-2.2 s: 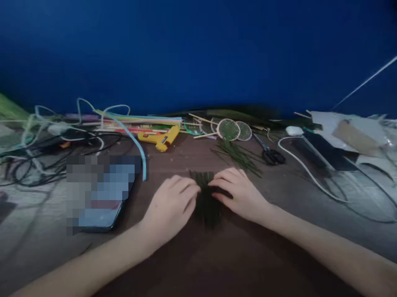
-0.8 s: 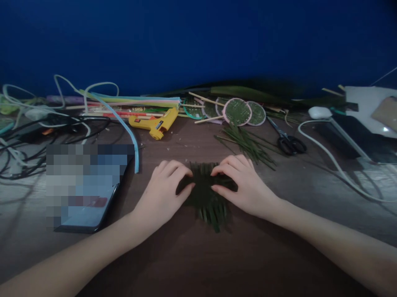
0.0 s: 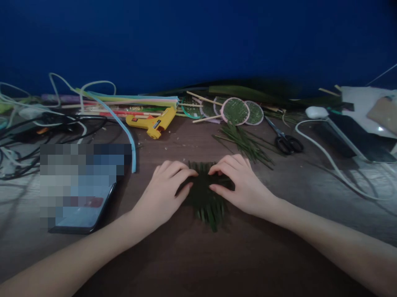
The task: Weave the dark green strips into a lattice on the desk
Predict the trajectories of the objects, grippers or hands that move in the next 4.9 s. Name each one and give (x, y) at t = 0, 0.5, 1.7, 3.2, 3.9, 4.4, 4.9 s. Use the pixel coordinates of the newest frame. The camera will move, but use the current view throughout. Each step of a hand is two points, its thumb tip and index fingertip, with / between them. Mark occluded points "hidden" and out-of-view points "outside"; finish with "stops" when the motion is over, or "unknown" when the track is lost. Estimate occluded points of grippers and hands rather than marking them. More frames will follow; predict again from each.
right hand: (213, 183)/(212, 178) (213, 183)/(213, 178) (213, 184)/(213, 183) (212, 185)/(213, 182) (215, 180)/(221, 176) (216, 180)/(218, 177) (215, 180)/(218, 177)

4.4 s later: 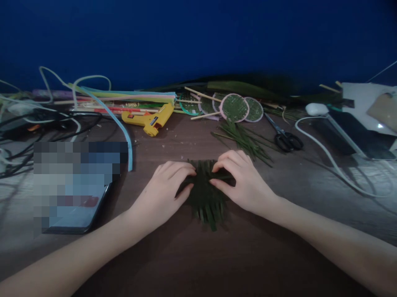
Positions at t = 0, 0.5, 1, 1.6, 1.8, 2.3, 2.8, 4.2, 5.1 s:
left hand: (190, 183)/(194, 178) (189, 183)/(194, 178) (196, 196)/(202, 190) (187, 181)/(187, 176) (188, 182)/(189, 176) (189, 183)/(190, 177) (191, 185)/(193, 181) (191, 184)/(194, 171) (191, 184)/(194, 171)

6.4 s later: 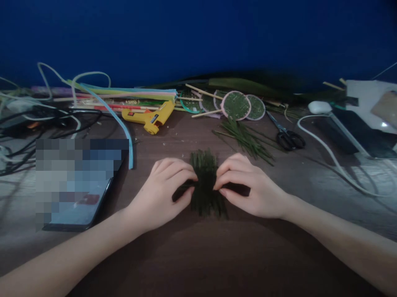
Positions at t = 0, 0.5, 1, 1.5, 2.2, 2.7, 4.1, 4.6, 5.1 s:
woven dark green leaf lattice: (205, 182) (206, 182) (205, 182) (205, 183) (205, 181) (209, 187) (209, 192) stops
single dark green leaf strip: hidden hidden hidden hidden hidden (238, 137) (229, 118) (213, 147) (210, 149)
left hand: (190, 186)/(196, 182) (188, 190)/(193, 187) (187, 191)/(193, 187) (187, 190)/(193, 187) (201, 220)/(212, 194) (211, 214)/(219, 191) (180, 158)/(187, 156) (195, 176)/(193, 164) (192, 173)/(190, 161)
right hand: (222, 188)/(218, 191) (219, 196)/(223, 202) (220, 194)/(223, 203) (218, 195)/(221, 203) (245, 143)/(239, 140) (244, 143)/(243, 138) (239, 131)/(241, 133) (226, 153)/(230, 159) (227, 155)/(228, 159)

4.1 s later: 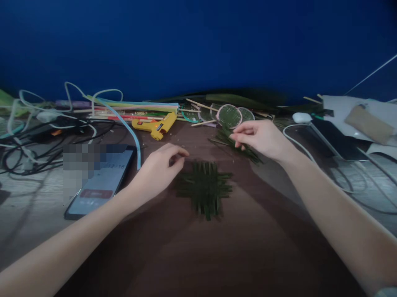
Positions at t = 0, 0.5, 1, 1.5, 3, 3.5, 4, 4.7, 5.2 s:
single dark green leaf strip: (222, 127) (209, 151) (206, 152) (206, 151) (205, 160) (204, 163) stops
left hand: (182, 159)/(188, 158) (194, 174)/(192, 164) (192, 173)/(190, 163) (191, 174)/(196, 164) (191, 173)/(198, 160) (191, 173)/(198, 160) (191, 174)/(196, 160) (192, 174)/(197, 166) (192, 175)/(195, 173)
right hand: (230, 137)/(232, 138) (220, 155)/(224, 160) (221, 156)/(222, 160) (220, 155)/(222, 158) (219, 163)/(219, 168) (216, 169)/(219, 172) (216, 169)/(223, 172) (217, 171)/(226, 170) (217, 169)/(226, 168)

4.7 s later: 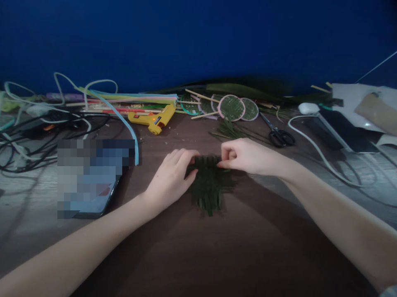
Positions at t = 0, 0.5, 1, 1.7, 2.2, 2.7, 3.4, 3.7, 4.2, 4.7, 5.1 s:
single dark green leaf strip: (205, 162) (205, 160) (204, 160) (197, 163) stops
left hand: (192, 169)/(198, 160) (192, 170)/(195, 168) stops
right hand: (218, 166)/(228, 164) (218, 163)/(228, 163) (217, 159)/(226, 159) (202, 167)/(201, 161) (202, 170)/(200, 161) (203, 170)/(202, 163) (203, 166)/(200, 165) (204, 167)/(199, 167) (207, 167)/(199, 168) (213, 165)/(201, 173) (213, 170)/(202, 178)

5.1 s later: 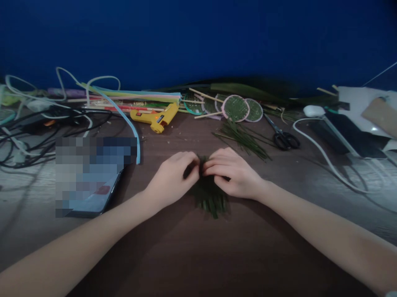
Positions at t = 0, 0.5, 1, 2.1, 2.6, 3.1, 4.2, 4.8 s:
right hand: (216, 172)/(205, 179) (219, 162)/(210, 161) (216, 165)/(206, 169) (220, 158)/(209, 157) (208, 171)/(200, 167) (211, 165)/(207, 158) (213, 163)/(211, 165) (212, 168)/(210, 166)

